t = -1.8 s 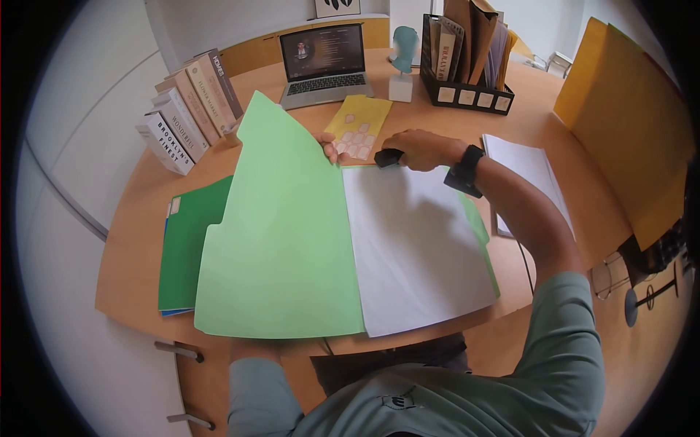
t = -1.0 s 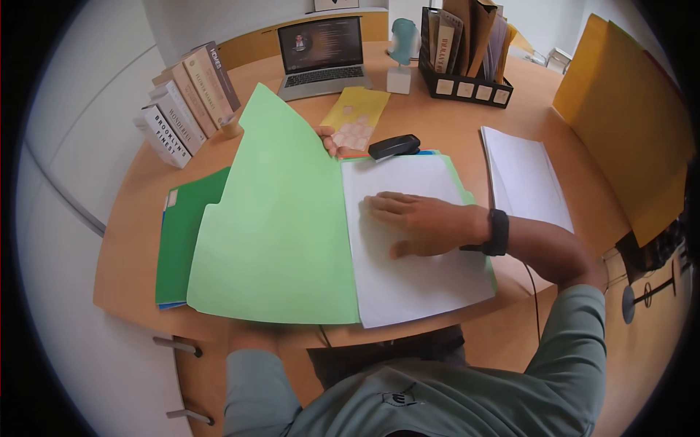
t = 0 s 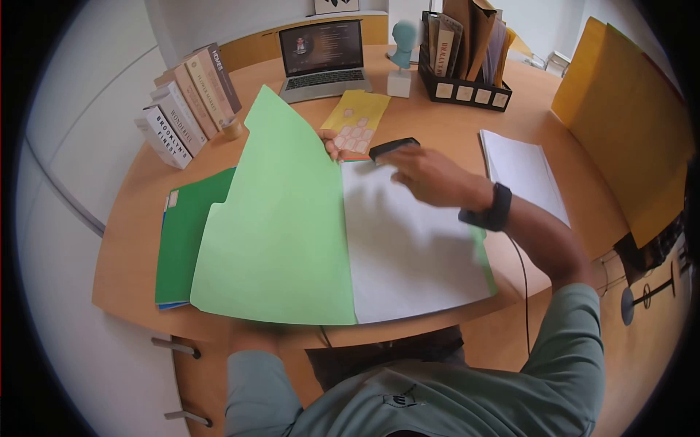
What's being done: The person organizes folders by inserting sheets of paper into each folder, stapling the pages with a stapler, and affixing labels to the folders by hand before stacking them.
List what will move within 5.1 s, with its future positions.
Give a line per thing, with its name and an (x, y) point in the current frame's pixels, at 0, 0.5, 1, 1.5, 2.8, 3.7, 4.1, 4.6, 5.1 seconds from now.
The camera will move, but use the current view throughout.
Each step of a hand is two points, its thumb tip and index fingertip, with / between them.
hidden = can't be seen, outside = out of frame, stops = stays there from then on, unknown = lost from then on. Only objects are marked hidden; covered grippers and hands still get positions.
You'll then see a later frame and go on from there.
black stapler: (394, 147) (384, 158) (387, 151) (391, 139) (428, 127) stops
green folder: (339, 240) (341, 233) (341, 235) (337, 235) (427, 234) (395, 233) (381, 225) (390, 238) (390, 242)
left hand: (307, 144)/(331, 136) (306, 142)/(330, 136) (306, 140)/(331, 137) (306, 142)/(330, 141) (338, 170)/(318, 154) (327, 166)/(331, 170) (325, 167)/(332, 172) (321, 162)/(331, 165) (362, 163)/(371, 162)
right hand: (399, 183)/(381, 160) (415, 165)/(383, 146) (408, 153)/(381, 142) (406, 136)/(390, 126) (462, 174)/(464, 170) (361, 143)/(360, 141) (365, 149)/(364, 146) (335, 168)/(336, 156) (366, 125)/(365, 124)

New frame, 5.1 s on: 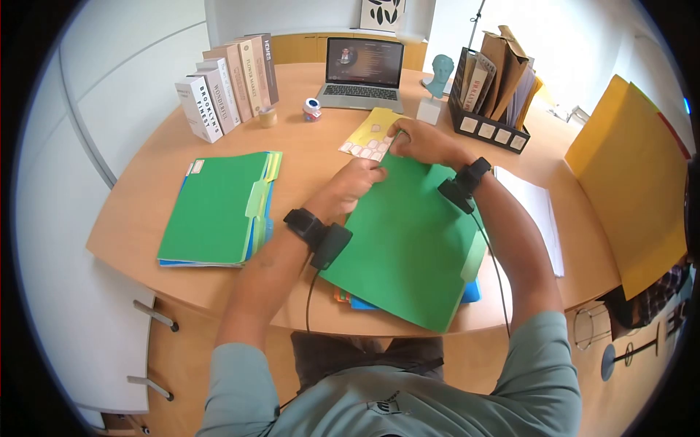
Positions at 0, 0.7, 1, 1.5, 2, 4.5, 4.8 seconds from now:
green folder: (407, 235) (247, 190) (213, 202) stops
blue folder: (468, 293) (468, 293) (468, 293) (468, 293) (419, 236) hidden (356, 233)
white paper sheet: hidden hidden hidden hidden hidden (538, 217) (535, 172)
left hand: (389, 171)/(395, 173) (196, 169)/(201, 177) (170, 193)/(174, 197) (332, 161)/(332, 164) (376, 204)/(367, 203) unknown
right hand: (398, 140)/(396, 139) (483, 163)/(470, 167) (479, 178)/(466, 184) (482, 178)/(468, 186) (476, 180)/(466, 184) (568, 222)/(565, 222) (565, 180)/(562, 182)

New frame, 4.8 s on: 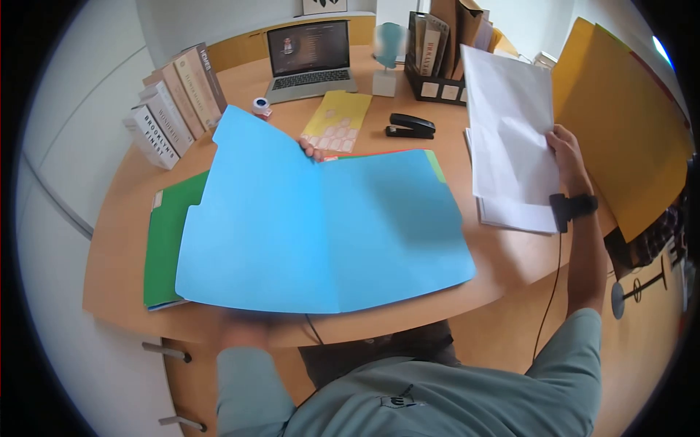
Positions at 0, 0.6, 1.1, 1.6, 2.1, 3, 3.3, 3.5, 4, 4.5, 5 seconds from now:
black stapler: (410, 127) (410, 127) (410, 127) (410, 127) (410, 127) (381, 119) (365, 139) (367, 142) (360, 151) (357, 156) (387, 127)
blue folder: (326, 235) (323, 237) (323, 238) (322, 238) (322, 238) (322, 241) (323, 239) (323, 238) (322, 241) (318, 243) (311, 241)
white paper sheet: (511, 129) (392, 224) (392, 227) (389, 228) (388, 229) (394, 231) stops
left hand: (286, 147)/(304, 148) (286, 137)/(306, 139) (287, 137)/(307, 140) (290, 136)/(310, 140) (293, 134)/(312, 141) (302, 122)/(318, 130) (304, 120)/(319, 128) (303, 120)/(319, 129) (304, 123)/(320, 132) (304, 122)/(318, 132) (302, 131)/(314, 142)
right hand: (545, 132)/(542, 135) (438, 191)/(440, 197) (437, 194)/(442, 202) (435, 194)/(445, 204) (437, 198)/(445, 204) (387, 124)/(382, 115) (377, 141)/(365, 131) (377, 147)/(364, 135) (371, 156)/(360, 151) (371, 161)/(362, 159) (396, 128)/(391, 125)

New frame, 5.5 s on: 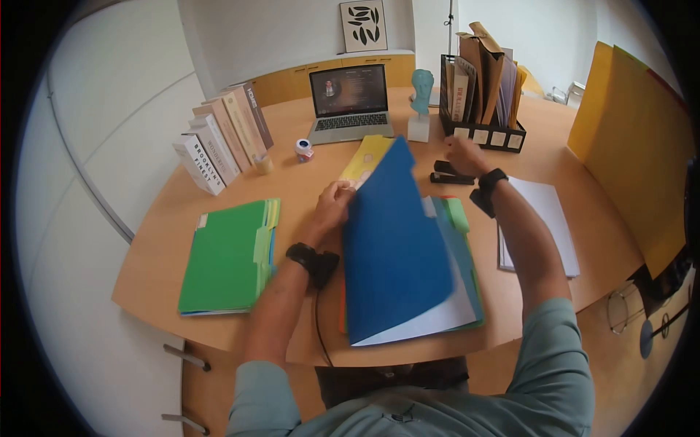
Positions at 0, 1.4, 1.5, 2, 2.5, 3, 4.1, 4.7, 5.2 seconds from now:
blue folder: (396, 249) (392, 267) (394, 271) (422, 269) (390, 270) (223, 253) (217, 258) stops
green folder: hidden hidden hidden hidden (462, 303) (462, 303) (425, 272) (361, 268) (363, 270)
left hand: (352, 190)/(351, 189) (341, 199)/(347, 197) (342, 197)/(346, 194) (386, 205)/(388, 208) (337, 215)/(337, 226) (179, 246)/(184, 251) (386, 196)/(391, 193) (367, 194)/(378, 182) (356, 194)/(369, 181)
right hand: (450, 152)/(450, 146) (368, 191)/(369, 184) (356, 197)/(358, 191) (393, 164)/(395, 165) (432, 135)/(426, 150) (463, 181)/(451, 193) (471, 188)/(463, 196) (412, 217)/(389, 204) (551, 216)/(562, 215)

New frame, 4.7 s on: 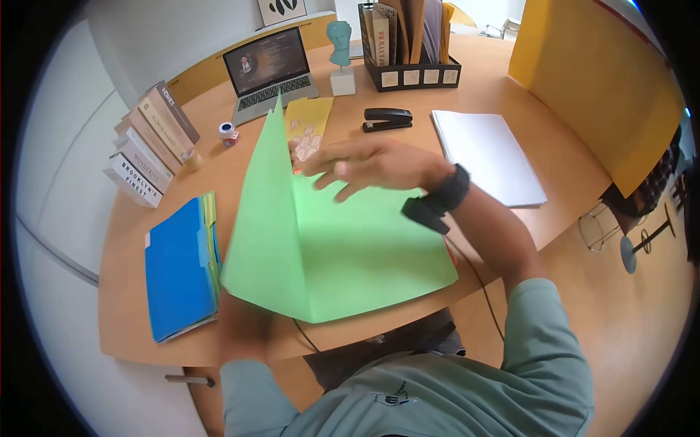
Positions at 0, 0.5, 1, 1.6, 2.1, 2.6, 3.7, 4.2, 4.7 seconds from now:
black stapler: (387, 119) (387, 119) (387, 119) (387, 119) (387, 119) (387, 119) (379, 120) (336, 125) (324, 154)
green folder: (304, 243) (306, 243) (306, 244) (291, 253) (288, 251) (284, 252) (290, 250) stops
white paper sheet: hidden (485, 157) (494, 150) (380, 198) (370, 230) (363, 231) stops
left hand: (295, 161)/(305, 145) (283, 164)/(293, 146) (278, 161)/(290, 144) (264, 168)/(278, 150) (259, 168)/(273, 151) (259, 166)/(274, 151) (258, 164)/(276, 152) (257, 161)/(275, 150) (251, 165)/(274, 154)
right hand: (338, 174)/(311, 165) (503, 146)/(515, 143) (519, 130)/(521, 132) (412, 156)/(414, 157) (403, 173)/(412, 183) (402, 179)/(410, 186) (380, 111)/(373, 93) (340, 124)/(332, 117) (333, 153)/(320, 150)

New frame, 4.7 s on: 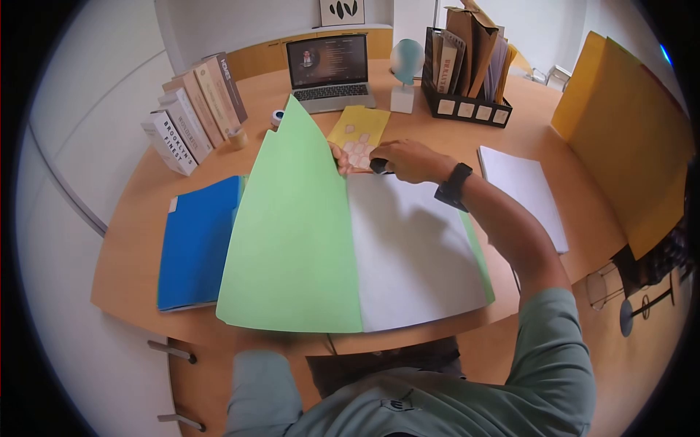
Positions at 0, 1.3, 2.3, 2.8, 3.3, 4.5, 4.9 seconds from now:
black stapler: (382, 165) (427, 145) (448, 149) stops
green folder: (343, 251) (326, 243) (402, 246) (402, 245) (403, 238) (200, 229) (202, 239)
left hand: (314, 159)/(339, 154) (328, 153)/(336, 167) (329, 177)/(329, 179) (322, 174)/(326, 176) (331, 162)/(334, 161) (154, 222)/(158, 227) (156, 230)/(154, 234)
right hand: (392, 167)/(380, 161) (434, 142)/(424, 136) (364, 162)/(365, 158) (369, 164)/(368, 161) (347, 164)/(352, 160) (463, 153)/(450, 164) (464, 156)/(453, 165)

